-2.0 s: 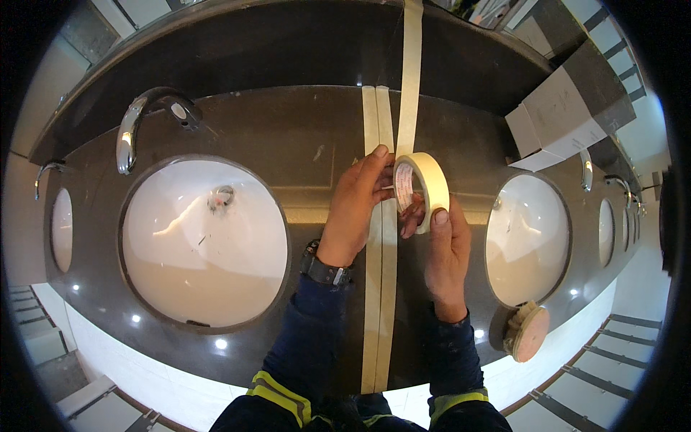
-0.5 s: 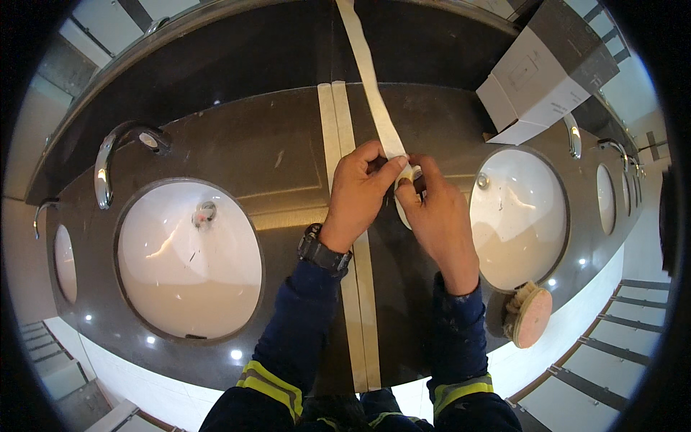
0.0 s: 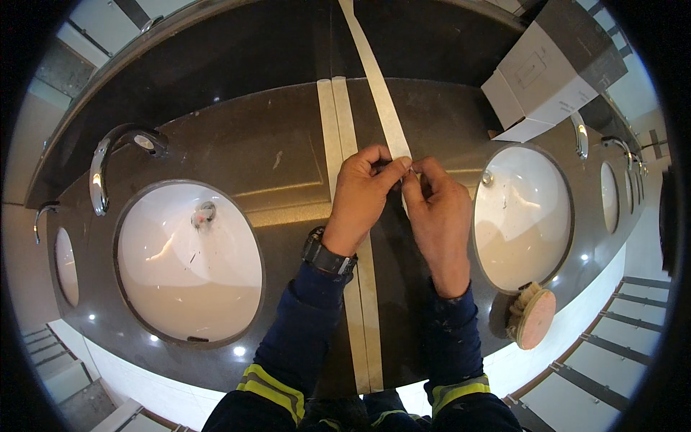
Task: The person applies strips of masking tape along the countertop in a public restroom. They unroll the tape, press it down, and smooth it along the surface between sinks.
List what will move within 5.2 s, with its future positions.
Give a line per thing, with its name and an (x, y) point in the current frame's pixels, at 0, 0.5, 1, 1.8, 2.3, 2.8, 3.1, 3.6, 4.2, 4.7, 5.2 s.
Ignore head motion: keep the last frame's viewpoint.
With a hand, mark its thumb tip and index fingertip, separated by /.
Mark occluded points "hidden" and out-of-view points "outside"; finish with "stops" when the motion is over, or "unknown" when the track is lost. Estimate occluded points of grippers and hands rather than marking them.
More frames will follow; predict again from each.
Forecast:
roll of cream masking tape: (408, 199) (416, 171) (440, 170) stops
strip of cream masking tape: (377, 81) (356, 76) (379, 73) (354, 58) (352, 50) stops
left hand: (405, 162)/(407, 163) (395, 149)/(396, 158) (394, 150)/(401, 162) (402, 187)/(405, 205) (386, 175)/(385, 191) (379, 153)/(379, 167) (377, 150)/(380, 163) (378, 151)/(380, 163) (378, 150)/(380, 162) (376, 150)/(380, 161) (382, 152)/(383, 165)
right hand: (409, 174)/(415, 177) (399, 198)/(407, 183) (391, 41)/(387, 51) (344, 19)/(346, 28) (344, 49)/(355, 50) (344, 57)/(357, 60) (343, 55)/(356, 60) (344, 55)/(356, 61) (344, 55)/(356, 62) (343, 56)/(356, 63) (344, 70)/(358, 69)

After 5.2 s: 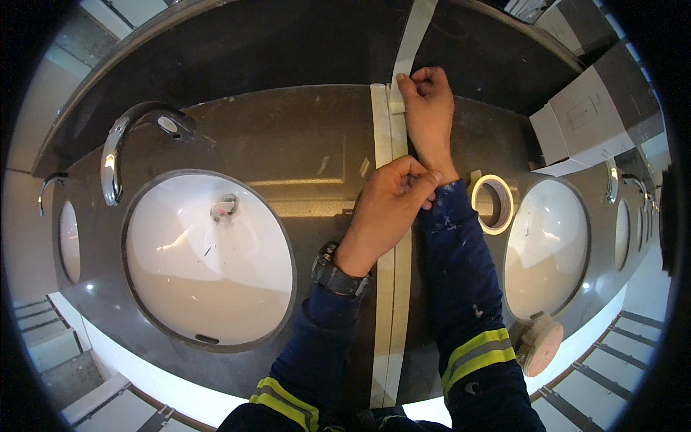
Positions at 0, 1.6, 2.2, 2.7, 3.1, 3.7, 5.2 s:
right hand: (399, 76)/(412, 78) (397, 67)/(411, 78) (398, 69)/(412, 79) (394, 69)/(408, 79) (396, 72)/(411, 79) (397, 84)/(410, 85) (402, 87)/(394, 78)

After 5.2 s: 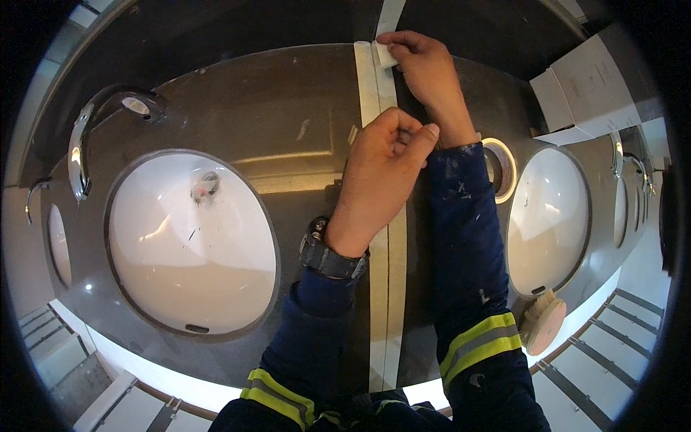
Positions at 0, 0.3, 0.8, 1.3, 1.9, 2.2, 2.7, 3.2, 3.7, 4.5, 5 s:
strip of cream masking tape: (389, 19) (389, 20) (389, 20) (389, 19) (391, 21) (388, 20) (392, 13) (394, 8) (384, 10) outside (398, 12)
left hand: (433, 128)/(425, 139) (434, 130)/(427, 140) (433, 130)/(426, 141) (433, 131)/(425, 141) (436, 130)/(426, 141) (434, 129)/(425, 141) (432, 135)/(423, 141) (385, 114)/(372, 84) outside outside (390, 33)/(381, 28)
right hand: (391, 46)/(382, 37) (390, 46)/(381, 38) (389, 44)/(381, 37) (387, 45)/(381, 39) (390, 44)/(382, 35) (391, 45)/(382, 36) (390, 50)/(383, 41) (387, 62)/(384, 51) (381, 60)/(379, 55) (391, 45)/(404, 63) (400, 74)/(399, 84)

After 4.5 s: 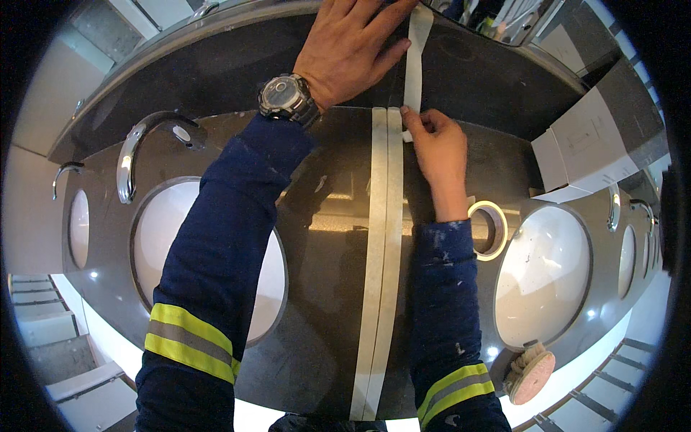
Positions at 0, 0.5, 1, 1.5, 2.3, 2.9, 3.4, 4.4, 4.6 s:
strip of cream masking tape: (415, 67) (410, 81) (407, 84) (414, 81) (410, 77) (410, 82) (409, 77) (416, 77) (416, 78)
left hand: (403, 39)/outside (400, 104)/(395, 96) (398, 125)/(396, 124) (408, 129)/(405, 127) (405, 129)/(392, 111) (408, 131)/(395, 109) (408, 131)/(395, 109) (414, 134)/(398, 110) (414, 133)/(399, 109)
right hand: (403, 111)/(416, 126) (407, 140)/(407, 148) (406, 163)/(406, 158) (446, 118)/(449, 122) (406, 67)/(412, 77) (405, 65)/(413, 73) (406, 64)/(413, 75) (413, 67)/(417, 82) (414, 69)/(419, 83)

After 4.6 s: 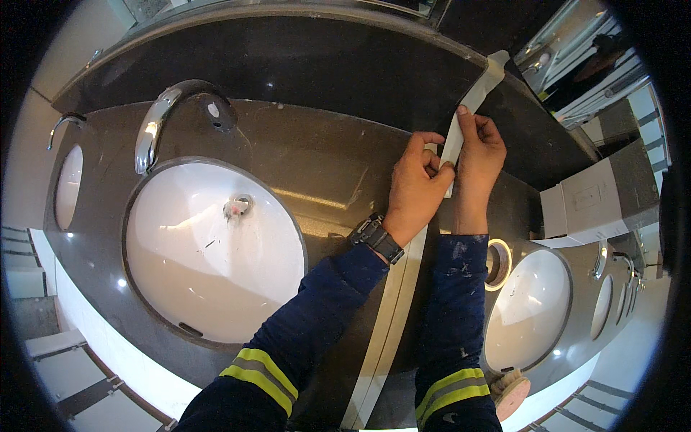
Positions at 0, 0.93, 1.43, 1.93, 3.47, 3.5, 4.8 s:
left hand: (447, 167)/(438, 141) (449, 167)/(437, 142) (442, 164)/(434, 141) (442, 162)/(432, 141) (445, 166)/(435, 144) (444, 166)/(434, 143) (433, 158)/(436, 156)
right hand: (460, 108)/(459, 121) (458, 104)/(456, 118) (455, 103)/(452, 116) (454, 105)/(452, 116) (471, 113)/(460, 102) (470, 114)/(459, 103) (442, 127)/(451, 138)

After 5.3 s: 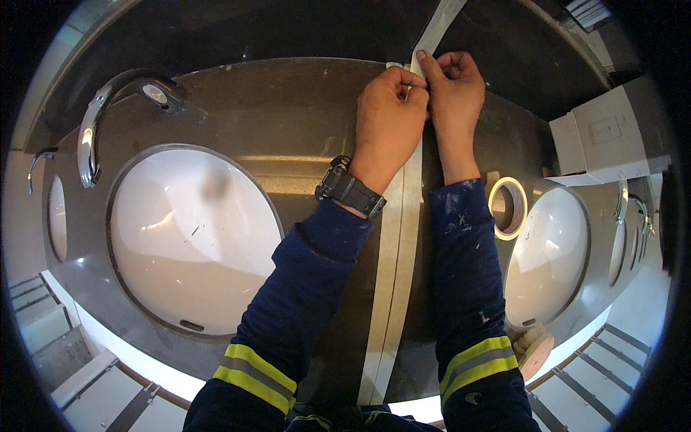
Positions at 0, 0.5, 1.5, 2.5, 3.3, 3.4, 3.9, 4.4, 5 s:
left hand: (420, 89)/(421, 88) (424, 93)/(422, 94) (391, 57)/(385, 32) (435, 14)/outside (440, 15)/outside (442, 13)/outside (441, 7)/outside (396, 10)/outside (416, 87)/(403, 69)
right hand: (422, 53)/(436, 66) (423, 56)/(437, 70) (427, 63)/(440, 70) (425, 59)/(440, 70) (430, 62)/(446, 71) (433, 63)/(444, 67) (432, 65)/(425, 54) (428, 60)/(421, 49) (427, 61)/(419, 53)

